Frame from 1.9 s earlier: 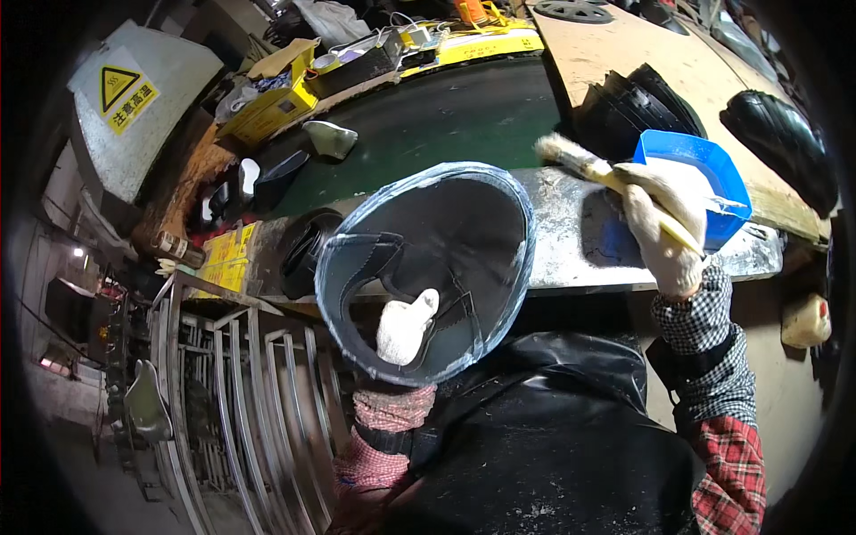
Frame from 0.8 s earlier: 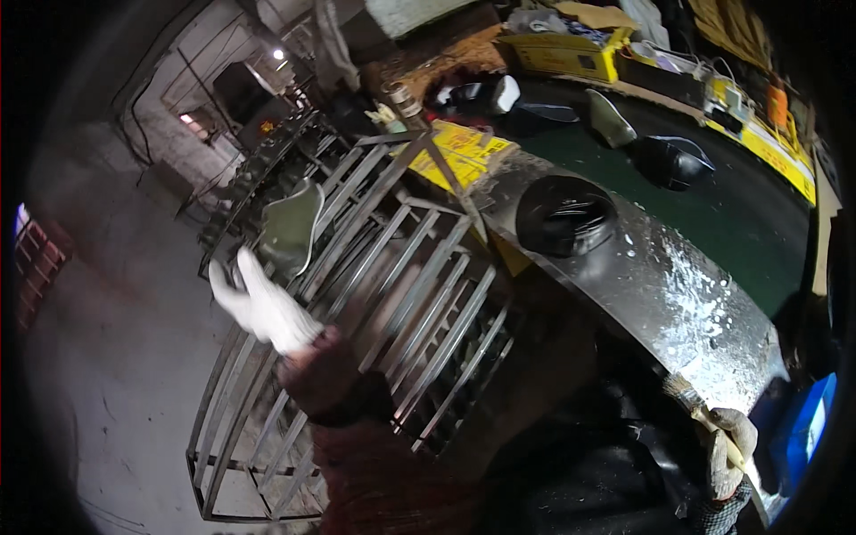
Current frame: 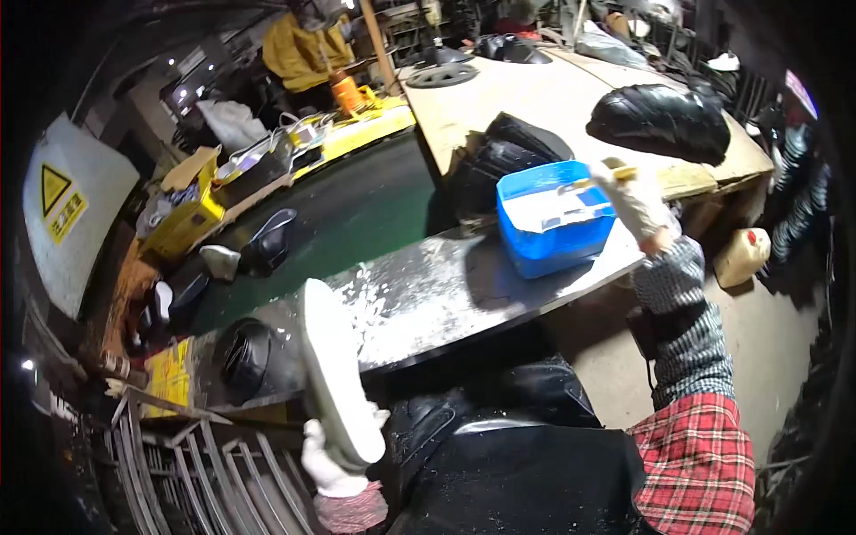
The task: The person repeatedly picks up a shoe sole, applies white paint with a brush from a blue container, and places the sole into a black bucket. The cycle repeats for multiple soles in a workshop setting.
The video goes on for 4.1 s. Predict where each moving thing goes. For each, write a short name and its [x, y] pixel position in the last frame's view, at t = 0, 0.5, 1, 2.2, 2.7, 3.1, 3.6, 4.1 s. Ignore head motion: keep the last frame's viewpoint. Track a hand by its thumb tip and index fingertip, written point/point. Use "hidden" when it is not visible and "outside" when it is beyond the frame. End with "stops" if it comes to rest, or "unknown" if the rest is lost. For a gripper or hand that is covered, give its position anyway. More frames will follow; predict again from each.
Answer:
wooden-handled paint brush: [595, 181] [447, 336] [385, 289] [406, 336] [381, 335] [445, 331] [603, 182] [577, 242]
green shoe last with white sole: [337, 372] [359, 389] [389, 376] [395, 391] [308, 293] [267, 238] stops
black shoe upper: [246, 357] [246, 357] [246, 357] [246, 357] [246, 357] [244, 354] [184, 370] [350, 365]
left hand: [303, 424]/[340, 388] [331, 428]/[373, 402] [356, 417]/[398, 399] [359, 430]/[399, 411] [284, 332]/[300, 321] [231, 364]/[213, 353] [198, 379]/[200, 365] [364, 381]/[355, 361]
right hand: [593, 170]/[597, 171] [457, 338]/[444, 320] [391, 278]/[391, 283] [434, 352]/[404, 345] [404, 349]/[387, 338] [458, 344]/[447, 331] [614, 179]/[610, 183] [593, 240]/[585, 234]

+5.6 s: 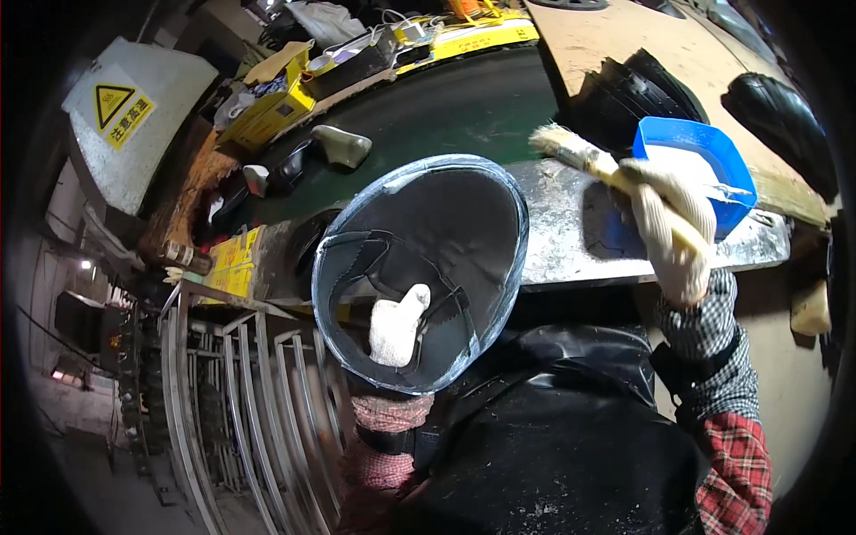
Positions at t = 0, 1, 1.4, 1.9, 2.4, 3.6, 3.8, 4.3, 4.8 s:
wooden-handled paint brush: [613, 174] [555, 292] [486, 285] [441, 224] [345, 227] [378, 248] [391, 246] [401, 226] [404, 260]
black shoe upper: [421, 272] [393, 125] stops
left hand: [419, 295]/[429, 288] [386, 336]/[399, 326] [410, 468]/[411, 466] [337, 424]/[314, 427] [344, 393]/[337, 407] [357, 386]/[350, 384] [418, 389]/[418, 392] [409, 358]/[408, 369] [409, 367]/[417, 367]
right hand: [628, 203]/[620, 177] [571, 303]/[569, 283] [498, 296]/[503, 267] [469, 279]/[453, 261] [358, 279]/[346, 261] [401, 298]/[381, 288] [413, 299]/[393, 288] [406, 303]/[405, 291] [394, 305]/[400, 288]

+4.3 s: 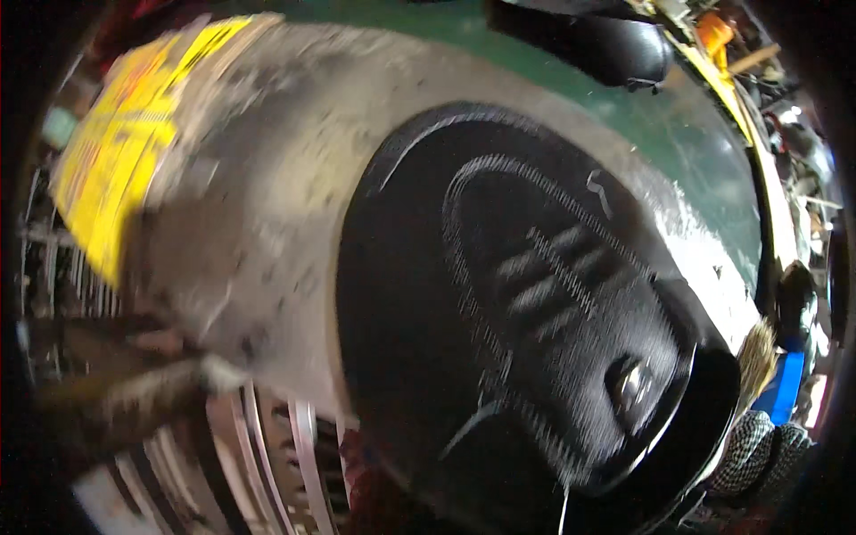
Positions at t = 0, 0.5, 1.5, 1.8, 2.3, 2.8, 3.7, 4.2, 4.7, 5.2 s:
wooden-handled paint brush: [749, 374] [702, 398] [806, 418] [785, 388] [738, 490] [772, 386] [726, 431] [770, 407] [737, 500] [736, 447]
green shoe last with white sole: hidden hidden hidden [717, 479] [690, 490] [668, 469] [675, 488] [687, 490] [794, 351] hidden
black shoe upper: [535, 314] [535, 314] [535, 314] [535, 314] [535, 314] [535, 314] [535, 314] [535, 314] [535, 314] [495, 250]
left hand: [369, 336]/[358, 345] [364, 347]/[370, 345] outside [600, 490]/[624, 455] [551, 482]/[608, 476] [542, 463]/[604, 458] [546, 473]/[611, 471] [555, 491]/[604, 474] [694, 335]/[675, 306] [498, 343]/[462, 261]
right hand: [649, 439]/[654, 419] [631, 437]/[631, 399] [805, 429]/[808, 415] [789, 386]/[784, 381] [732, 500]/[743, 481] [773, 398]/[761, 389] [739, 434]/[737, 411] [757, 427]/[765, 413] [722, 509]/[738, 511] [728, 460]/[743, 445]

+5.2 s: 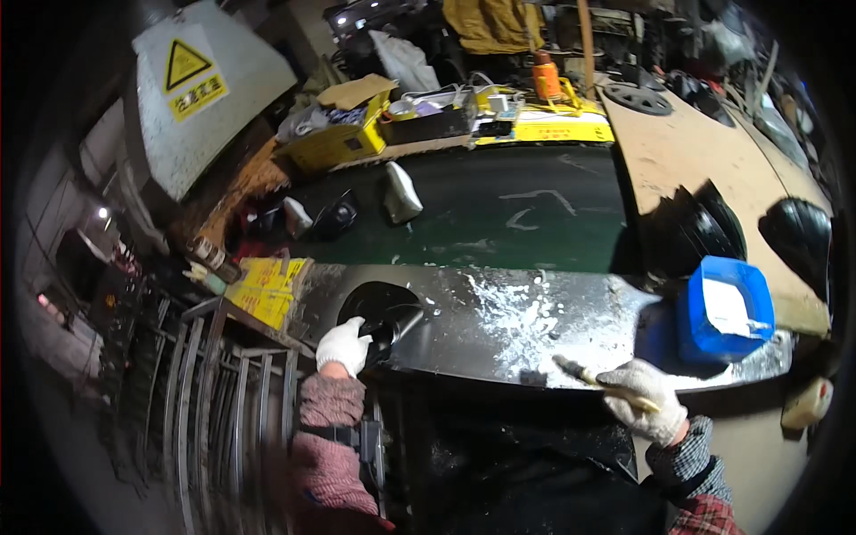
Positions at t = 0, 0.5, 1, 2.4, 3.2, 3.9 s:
wooden-handled paint brush: [598, 384] [760, 300] [576, 376] [603, 456] [609, 443] [610, 369]
black shoe upper: [381, 318] [457, 349] [484, 393] [500, 346] [480, 382] [423, 278]
left hand: [369, 339]/[358, 319] [467, 381]/[452, 345] [497, 419]/[494, 384] [490, 373]/[508, 378] [494, 406]/[490, 389] [441, 304]/[432, 280]
right hand: [607, 403]/[606, 379] [759, 292]/[759, 292] [587, 395]/[585, 368] [619, 464]/[613, 444] [625, 468]/[608, 444] [617, 386]/[618, 363]

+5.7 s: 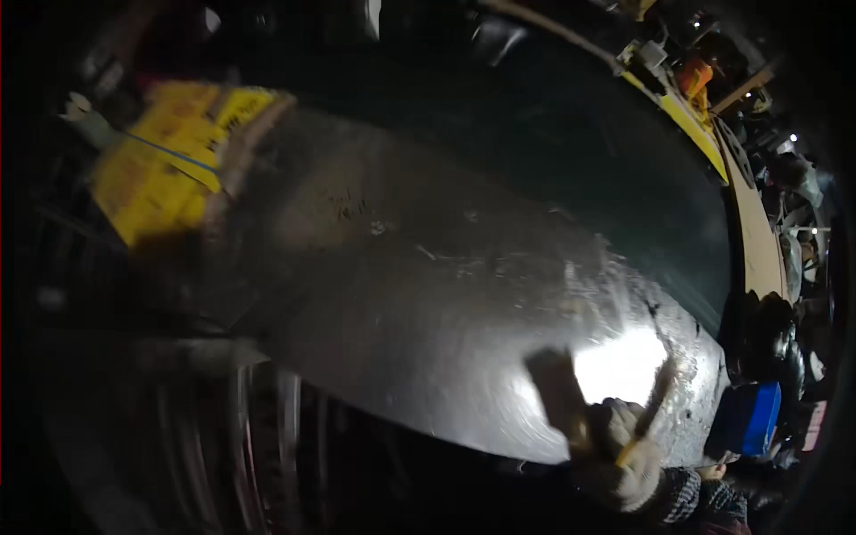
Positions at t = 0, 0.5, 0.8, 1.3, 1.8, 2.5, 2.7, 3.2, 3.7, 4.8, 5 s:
wooden-handled paint brush: [649, 408] [691, 475] [745, 461] [765, 424] [708, 428] [695, 526] outside [710, 419] [714, 447] [785, 318] [817, 322]
green shoe last with white sole: hidden [416, 517] [591, 514] [547, 435] [556, 449] [577, 438] [565, 421] [570, 453] [573, 456] [538, 25] [538, 25]
stack of black shoe uppers: [765, 334] [765, 334] [765, 334] [765, 334] [765, 334] [765, 334] [765, 334] [765, 334] [765, 334] [763, 343] [792, 352]
left hand: [354, 373]/[350, 374] outside/[410, 509] outside/[620, 526] [564, 503]/[586, 490] [514, 487]/[569, 485] [535, 485]/[583, 476] [528, 481]/[571, 453] [521, 488]/[576, 489] [532, 505]/[565, 482] [744, 333]/[742, 353] [794, 341]/[788, 330]
right hand: [585, 443]/[592, 430] outside/[661, 514] [737, 471]/[747, 459] [772, 426]/[768, 421] [711, 439]/[707, 419] [695, 529]/[688, 523] outside [712, 432]/[711, 411] [705, 462]/[708, 454] [765, 325]/[772, 310] [803, 334]/[810, 316]

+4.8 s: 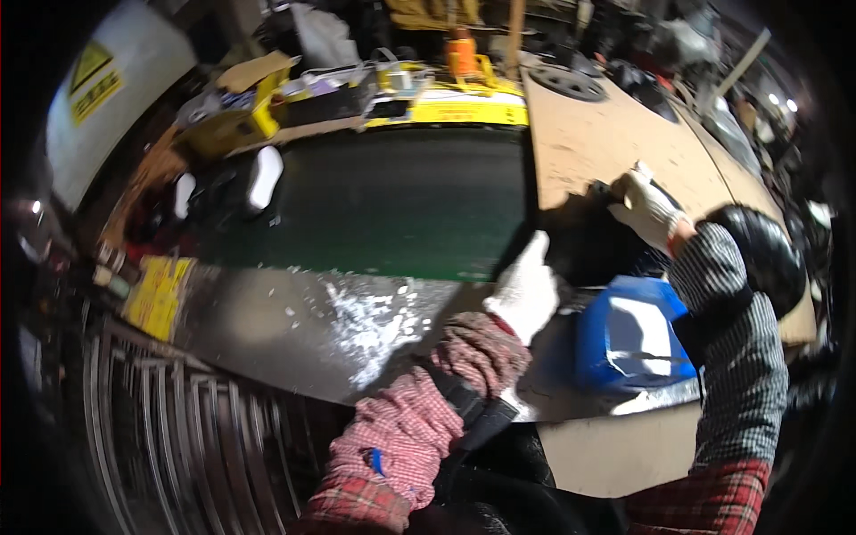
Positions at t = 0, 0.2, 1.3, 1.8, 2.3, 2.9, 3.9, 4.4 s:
wooden-handled paint brush: [645, 181] [588, 142] [535, 430] [680, 325] [425, 427] [313, 454] [432, 482] [458, 422]
stack of black shoe uppers: [602, 234] [527, 220] [199, 332] stops
black shoe upper: hidden hidden [192, 316] [302, 354] [357, 410] [358, 366] [307, 397] [249, 219]
left hand: [542, 245]/[538, 267] [459, 217]/[498, 206] [176, 317]/[178, 309] [282, 384]/[283, 358] [367, 426]/[369, 416] [357, 412]/[363, 393] [312, 409]/[318, 386] [256, 288]/[270, 278]
right hand: [613, 213]/[615, 190] [565, 182]/[571, 151] [537, 452]/[542, 430] [685, 315]/[684, 309] [437, 455]/[425, 429] [312, 479]/[296, 427] [453, 504]/[436, 471] [470, 451]/[468, 421]

